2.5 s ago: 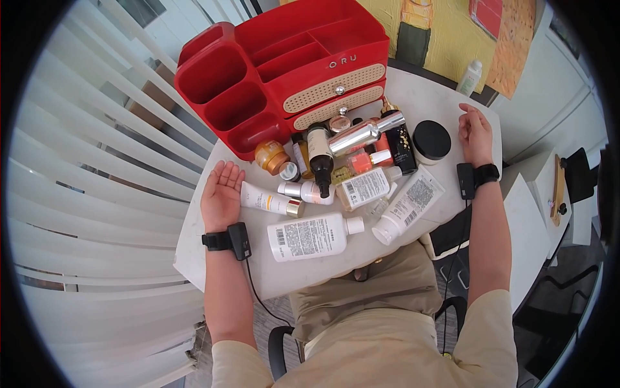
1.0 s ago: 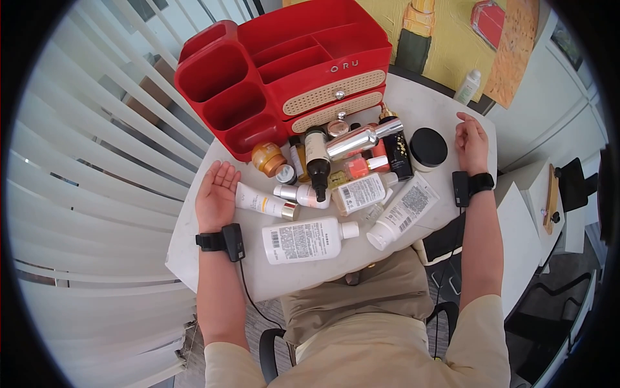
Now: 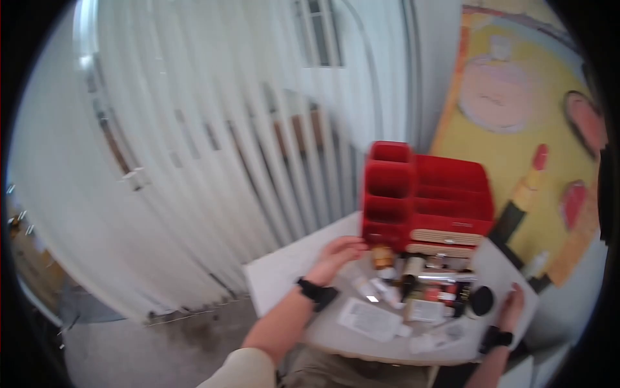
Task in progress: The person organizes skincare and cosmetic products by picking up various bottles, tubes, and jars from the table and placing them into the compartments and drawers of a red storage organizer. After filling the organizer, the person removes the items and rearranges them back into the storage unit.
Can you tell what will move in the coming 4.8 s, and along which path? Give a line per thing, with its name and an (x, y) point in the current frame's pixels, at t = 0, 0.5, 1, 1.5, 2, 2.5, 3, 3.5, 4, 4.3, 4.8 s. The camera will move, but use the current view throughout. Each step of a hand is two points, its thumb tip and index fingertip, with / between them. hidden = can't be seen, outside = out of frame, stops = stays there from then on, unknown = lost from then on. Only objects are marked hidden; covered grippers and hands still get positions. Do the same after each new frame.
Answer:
left hand: (355, 249)/(360, 240) (356, 250)/(360, 241) (367, 251)/(372, 241) (386, 259)/(391, 240) (384, 266)/(394, 250) (383, 265)/(391, 246) (383, 266)/(389, 247) unknown

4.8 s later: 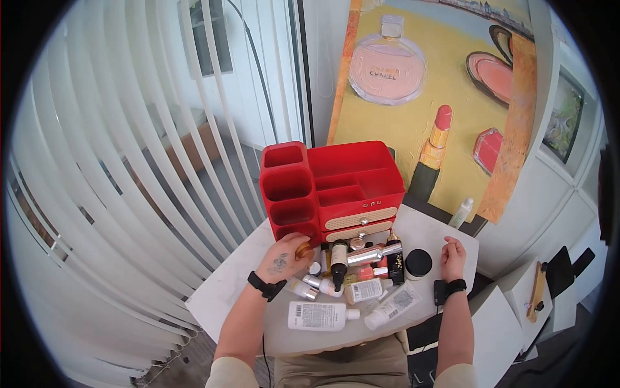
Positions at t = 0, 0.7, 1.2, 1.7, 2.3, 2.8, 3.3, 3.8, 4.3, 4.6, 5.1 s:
amber round jar: (303, 250) (264, 158) (276, 152) (283, 160) stops
shiny silver bottle: (371, 254) (371, 254) (371, 254) (371, 254) (371, 254) (371, 254) (369, 254) (372, 251) (381, 152) (364, 148) (329, 154)
left hand: (306, 259)/(307, 239) (278, 162)/(269, 145) (291, 157)/(277, 152) (256, 179)/(249, 168) (248, 251)/(256, 246) (254, 254)/(262, 250) stops
right hand: (449, 241)/(446, 240) (450, 240)/(445, 239) (450, 240)/(445, 239) (450, 240)/(445, 238) (449, 240)/(444, 239) (442, 238)/(438, 237) (392, 243)/(390, 246) (381, 240)/(381, 239) (395, 141)/(396, 141) (368, 138)/(370, 139) (326, 147)/(331, 149)

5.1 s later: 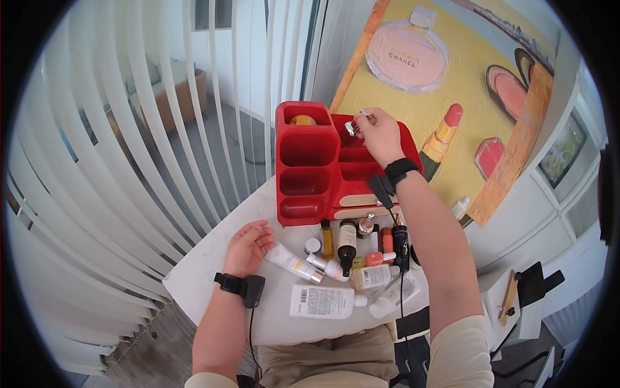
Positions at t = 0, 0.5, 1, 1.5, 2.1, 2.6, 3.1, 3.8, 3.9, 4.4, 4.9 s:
dark spray bottle with white label: (347, 244) (347, 244) (347, 239) (390, 153) (360, 127) stops
left hand: (257, 226)/(265, 222) (257, 226)/(266, 222) (258, 228)/(266, 223) (259, 228)/(266, 222) (259, 227)/(266, 222) (257, 227)/(265, 222) (260, 229)/(268, 223) (264, 230)/(266, 221) (291, 238)/(292, 225) (390, 260)/(390, 252) (391, 259)/(386, 247)
right hand: (358, 116)/(361, 119) (362, 157)/(362, 146) (354, 256)/(342, 249) (395, 152)/(402, 141) (361, 125)/(369, 118) (387, 153)/(387, 141) (412, 289)/(414, 275) (427, 284)/(427, 277) stops

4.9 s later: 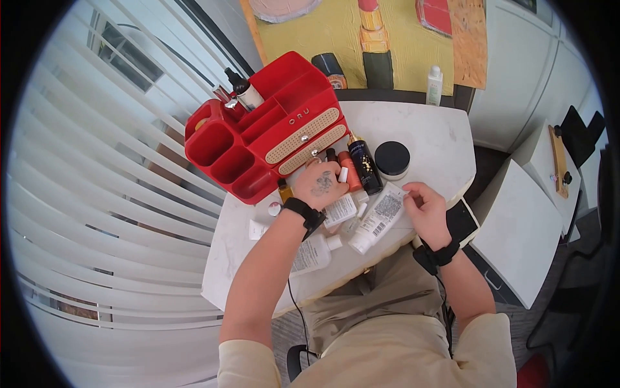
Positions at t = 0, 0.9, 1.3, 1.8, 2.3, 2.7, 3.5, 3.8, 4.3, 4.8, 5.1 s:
coral nail polish with white cap: (342, 179) (324, 178) (257, 142) (236, 117) (239, 120) stops
yellow nail polish with white cap: (320, 204) (320, 204) (320, 204) (320, 204) (320, 204) (319, 203) (262, 103) (260, 105) (266, 105) stops
small jar with silver lid: (275, 209) (275, 209) (275, 209) (275, 209) (275, 209) (275, 209) (267, 205) (264, 203) (254, 203) (242, 132) (251, 133)
left hand: (346, 186)/(338, 176) (318, 175)/(314, 170) (243, 145)/(242, 141) (234, 117)/(229, 119) (244, 118)/(238, 121) (247, 164)/(242, 163) (273, 213)/(272, 210) (259, 212)/(256, 206) (249, 210)/(243, 197) (236, 134)/(232, 124) (249, 133)/(250, 135)
right hand: (408, 197)/(406, 189) (363, 212)/(365, 206) (361, 214)/(364, 208) (360, 212)/(364, 208) (329, 190)/(327, 183) (332, 184)/(331, 183) (264, 96)/(267, 89) (255, 96)/(258, 92) (260, 99)/(264, 95) (308, 110)/(302, 97) (367, 149)/(357, 142)

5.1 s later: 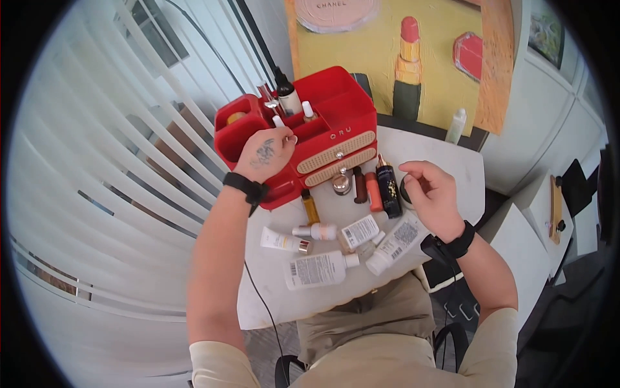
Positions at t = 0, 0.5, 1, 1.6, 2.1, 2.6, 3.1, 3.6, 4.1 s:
round jar with rose-gold lid: (341, 184) (341, 184) (341, 184) (341, 184) (341, 184) (341, 184) (334, 187) (337, 192) (316, 120)
left hand: (292, 139)/(290, 141) (295, 181)/(296, 171) (270, 218)/(273, 213) (242, 222)/(247, 219) stops
right hand: (409, 180)/(402, 171) (387, 238)/(388, 233) (404, 211)/(403, 211) (428, 210)/(424, 214) (425, 210)/(422, 213) (340, 203)/(335, 184) (331, 200)/(328, 186) (330, 197)/(332, 186) (306, 132)/(300, 112)

